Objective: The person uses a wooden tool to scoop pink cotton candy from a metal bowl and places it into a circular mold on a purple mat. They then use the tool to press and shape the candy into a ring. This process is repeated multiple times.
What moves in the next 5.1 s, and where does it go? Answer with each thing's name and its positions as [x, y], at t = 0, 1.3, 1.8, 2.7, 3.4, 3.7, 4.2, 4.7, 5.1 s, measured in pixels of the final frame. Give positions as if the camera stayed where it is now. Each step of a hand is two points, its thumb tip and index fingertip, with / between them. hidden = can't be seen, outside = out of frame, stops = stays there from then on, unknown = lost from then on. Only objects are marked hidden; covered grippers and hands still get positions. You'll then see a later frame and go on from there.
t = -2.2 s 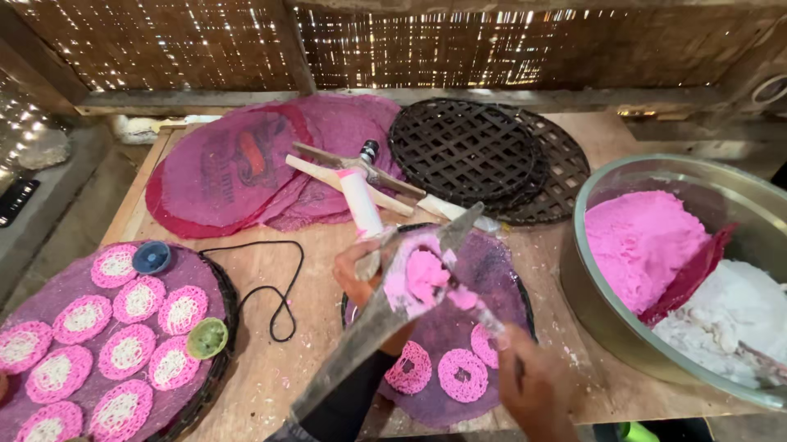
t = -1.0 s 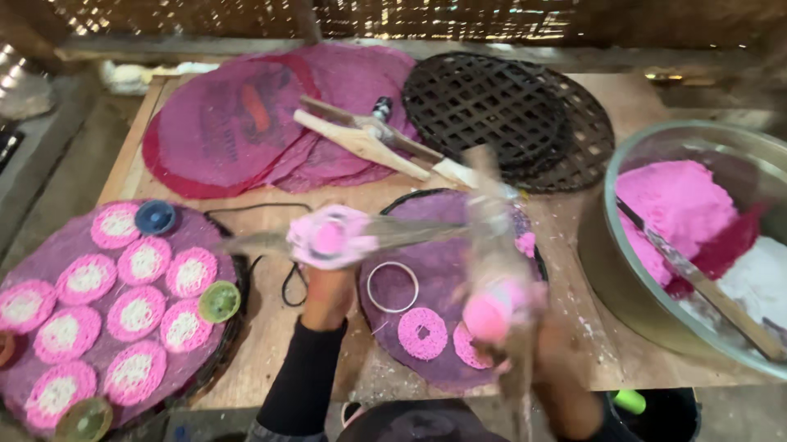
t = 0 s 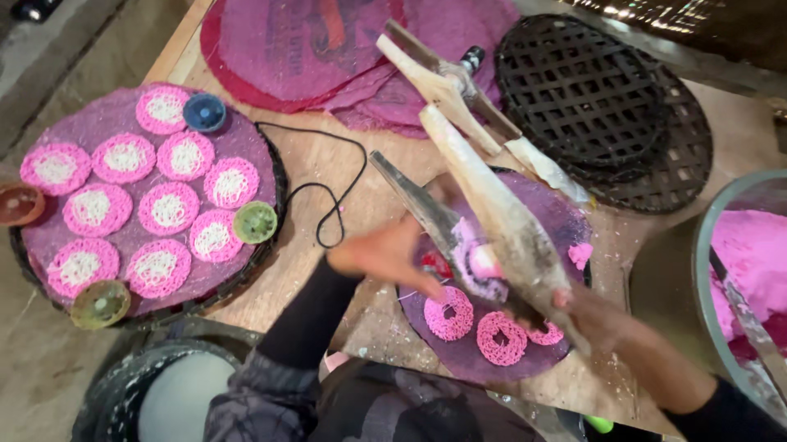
wooden press handle with dough barrel: [473, 260] [448, 252] [423, 249] [374, 234] [383, 234] [381, 234] [384, 236] [385, 239] [465, 250]
wooden press handle with white plunger: [516, 239] [466, 237] [436, 233] [383, 204] [392, 205] [391, 208] [389, 209] [390, 210] [485, 280]
white ring mold: [432, 260] [432, 260] [432, 260] [430, 259] [430, 259] [430, 259] [437, 260] [502, 283] [514, 285]
left hand: [446, 299]/[450, 184] [358, 171]/[368, 195] [326, 164]/[336, 191] [413, 232]/[395, 204] [417, 235]/[404, 213] [418, 235]/[406, 213] [416, 237]/[404, 212] [422, 241]/[410, 213] [494, 297]/[496, 268]
right hand: [551, 291]/[510, 293] [494, 256]/[512, 278] [463, 259]/[488, 279] [455, 265]/[460, 247] [452, 275]/[458, 248] [454, 282]/[456, 253] [429, 279]/[456, 232] [491, 312]/[512, 255] [611, 286]/[622, 243]

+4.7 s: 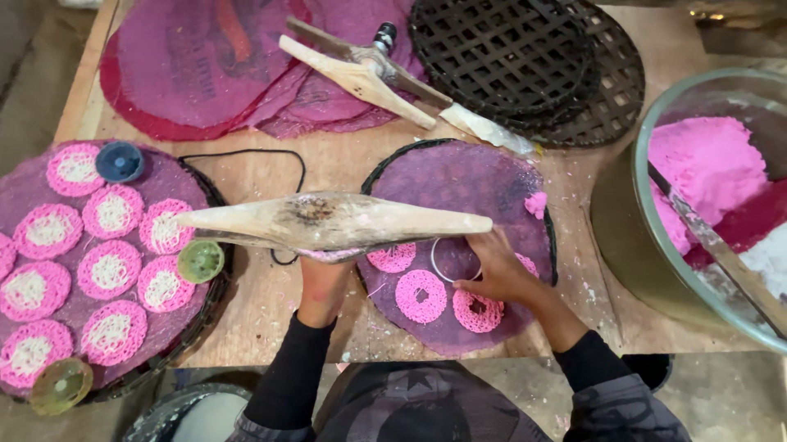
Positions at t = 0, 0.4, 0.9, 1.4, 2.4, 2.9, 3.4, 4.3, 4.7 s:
wooden press handle with dough barrel: [326, 248] [405, 239] [467, 279] [455, 285] [428, 290] [449, 253] [463, 239] [380, 216] [430, 244]
wooden press handle with white plunger: [322, 219] [425, 266] [545, 264] [601, 291] [422, 179] [420, 172] [419, 179] [490, 288] [568, 250]
small lump of pink dough: [536, 204] [536, 204] [536, 204] [536, 204] [531, 201] [577, 189] [465, 235] hidden hidden
left hand: [364, 240]/[345, 215] [446, 277]/[440, 248] [454, 296]/[458, 286] [455, 317]/[465, 289] [430, 238]/[410, 213] [443, 208]/[418, 197] [452, 205]/[446, 196] [415, 220]/[423, 185] [457, 246]/[443, 214]
right hand: [456, 287]/[462, 226] [540, 241]/[540, 196] [532, 241]/[541, 208] [572, 278]/[591, 258] [540, 208]/[542, 182] [593, 201]/[614, 181] [505, 275]/[490, 245] [524, 256]/[449, 291] [585, 258]/[536, 259]

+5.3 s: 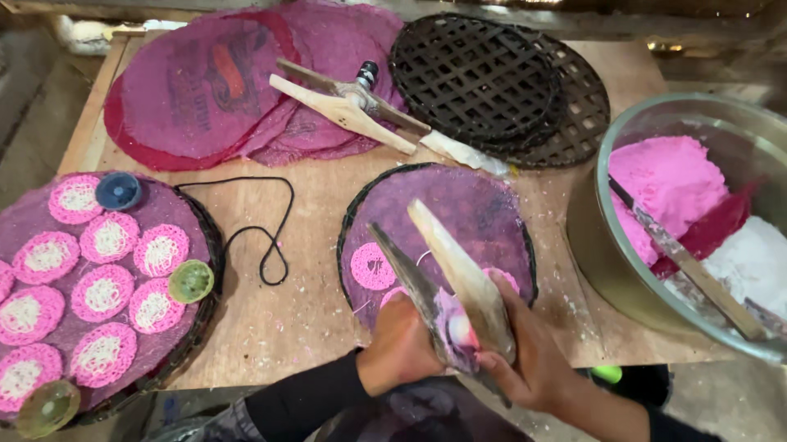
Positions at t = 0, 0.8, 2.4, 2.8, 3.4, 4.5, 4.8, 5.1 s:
wooden press handle with dough barrel: [448, 329] [441, 270] [438, 275] [435, 255] [378, 245] [382, 242] [372, 242] [364, 246]
wooden press handle with white plunger: [482, 307] [461, 254] [450, 262] [463, 244] [401, 223] [402, 217] [392, 216] [383, 220]
white ring mold: [437, 268] [437, 268] [437, 268] [437, 268] [437, 268] [436, 275] [435, 275] [460, 245]
left hand: [469, 348]/[461, 306] [348, 187]/[367, 211] [344, 200]/[352, 226] [444, 279]/[438, 222] [421, 244]/[407, 217] [417, 240]/[405, 216] [407, 240]/[396, 216] [406, 242]/[391, 215]
right hand: [478, 351]/[497, 272] [502, 266]/[495, 290] [484, 274]/[521, 300] [507, 277]/[496, 291] [454, 305]/[423, 284] [431, 297]/[440, 247] [432, 298]/[438, 252] [453, 278]/[474, 220]

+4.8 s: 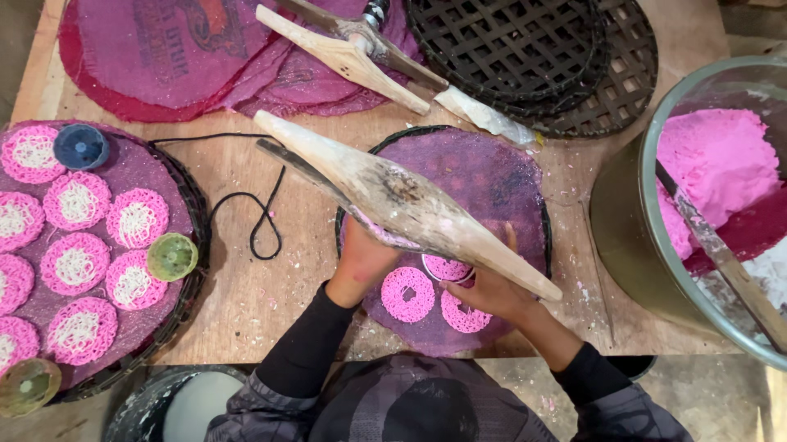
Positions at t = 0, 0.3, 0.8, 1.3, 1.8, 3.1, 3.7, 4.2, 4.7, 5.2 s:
wooden press handle with dough barrel: [381, 230] [372, 232] [385, 236] [555, 178] [563, 140] [508, 277] [440, 280] [438, 314] [476, 334] [386, 350]
wooden press handle with white plunger: [406, 200] [395, 203] [407, 212] [588, 190] [591, 141] [531, 260] [485, 287] [621, 374] [722, 252] [414, 223]
white ring mold: [448, 259] [478, 228] [504, 226] [504, 226] [504, 226] [459, 291] [454, 296] stops
round woven tray with purple mat: [443, 239] [443, 239] [456, 243] [471, 243] [453, 247] [444, 256] stops
left hand: [422, 230]/[410, 199] [420, 230]/[405, 197] [433, 242]/[416, 202] [500, 272]/[478, 233] [375, 303]/[345, 277] [486, 301]/[484, 230] [437, 298]/[432, 285] [434, 343]/[425, 316] [513, 372]/[513, 331] [364, 312]/[355, 251]
right hand: [443, 285]/[453, 236] [467, 265]/[496, 201] [520, 238]/[553, 192] [550, 260]/[563, 234] [550, 208]/[558, 187] [521, 351]/[532, 324] [465, 194]/[474, 167] [620, 318]/[654, 302] outside [472, 278]/[475, 262]

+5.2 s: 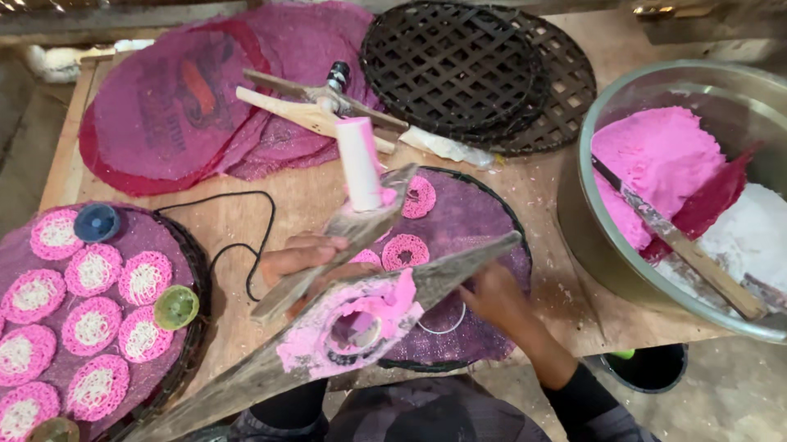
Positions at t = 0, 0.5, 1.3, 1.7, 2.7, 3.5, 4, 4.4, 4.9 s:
wooden press handle with dough barrel: [354, 328] [375, 303] [420, 280] [386, 283] [373, 287] [497, 235] [445, 220] [426, 221] [436, 217]
wooden press handle with white plunger: [363, 221] [356, 230] [381, 214] [363, 217] [353, 214] [444, 176] [387, 180] [368, 188] [378, 182]
wooden-handled knife: [674, 238] [674, 238] [674, 238] [674, 238] [702, 215] [685, 304] [597, 325] [472, 293] [498, 299]
left hand: [328, 293]/[322, 253] [393, 269]/[369, 255] [415, 243]/[381, 229] [362, 270]/[355, 242] [339, 276]/[333, 236] [486, 228]/[482, 217] [445, 216]/[428, 194] [421, 191]/[398, 200] [435, 195]/[406, 186]
right hand: [455, 286]/[455, 271] [482, 260]/[482, 246] [451, 282]/[451, 247] [587, 246]/[594, 247] [659, 196]/[659, 190] [691, 314]/[679, 280] [589, 338]/[581, 301] [482, 317]/[480, 279] [509, 327]/[510, 301]

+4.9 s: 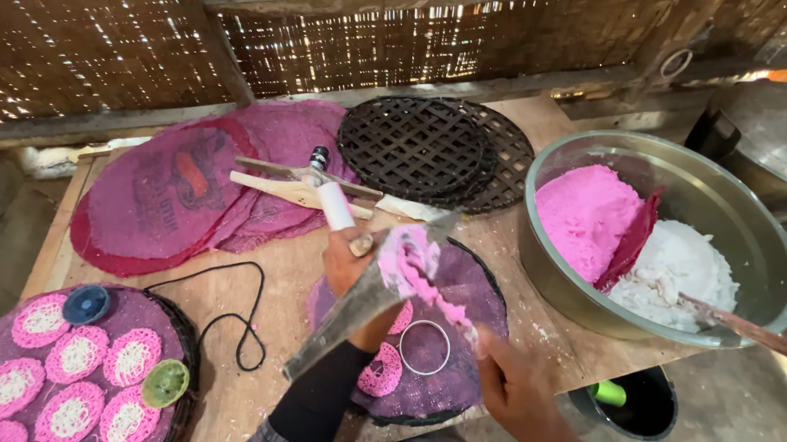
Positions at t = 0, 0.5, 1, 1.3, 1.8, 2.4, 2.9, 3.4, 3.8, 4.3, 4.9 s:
wooden press handle with dough barrel: [406, 262] [295, 256] [320, 255] [392, 332] [413, 371] [449, 274] [418, 301] [394, 314] [361, 326] [368, 341] [387, 337]
wooden press handle with white plunger: [350, 236] [411, 280] [486, 334] [503, 302] [457, 349] [496, 259] [448, 282] [420, 286] [408, 297] [380, 315] [396, 314]
wooden-handled knife: [473, 334] [602, 250] [610, 256] [610, 256] [610, 256] [610, 256] [610, 256] [610, 256] [610, 256] [610, 256] hidden
round woven tray with purple mat: [408, 329] [408, 329] [408, 329] [408, 329] [408, 329] [408, 316] [399, 322] [405, 313] stops
left hand: [402, 242]/[376, 238] [332, 268]/[336, 260] [357, 259]/[352, 246] [413, 347]/[399, 323] [422, 388]/[412, 375] [337, 373]/[324, 382] [303, 280]/[284, 270] [211, 288]/[273, 236] [218, 301]/[274, 256] [243, 301]/[267, 320] [269, 301]/[284, 322]
right hand: [485, 355]/[482, 331] [573, 233]/[590, 221] [524, 301]/[443, 317] [485, 325]/[480, 286] [456, 403]/[452, 329] [498, 337]/[459, 318] [480, 347]/[464, 332] [460, 302]/[469, 343] [447, 301]/[455, 339] [439, 318]/[457, 321] [441, 315]/[470, 320]

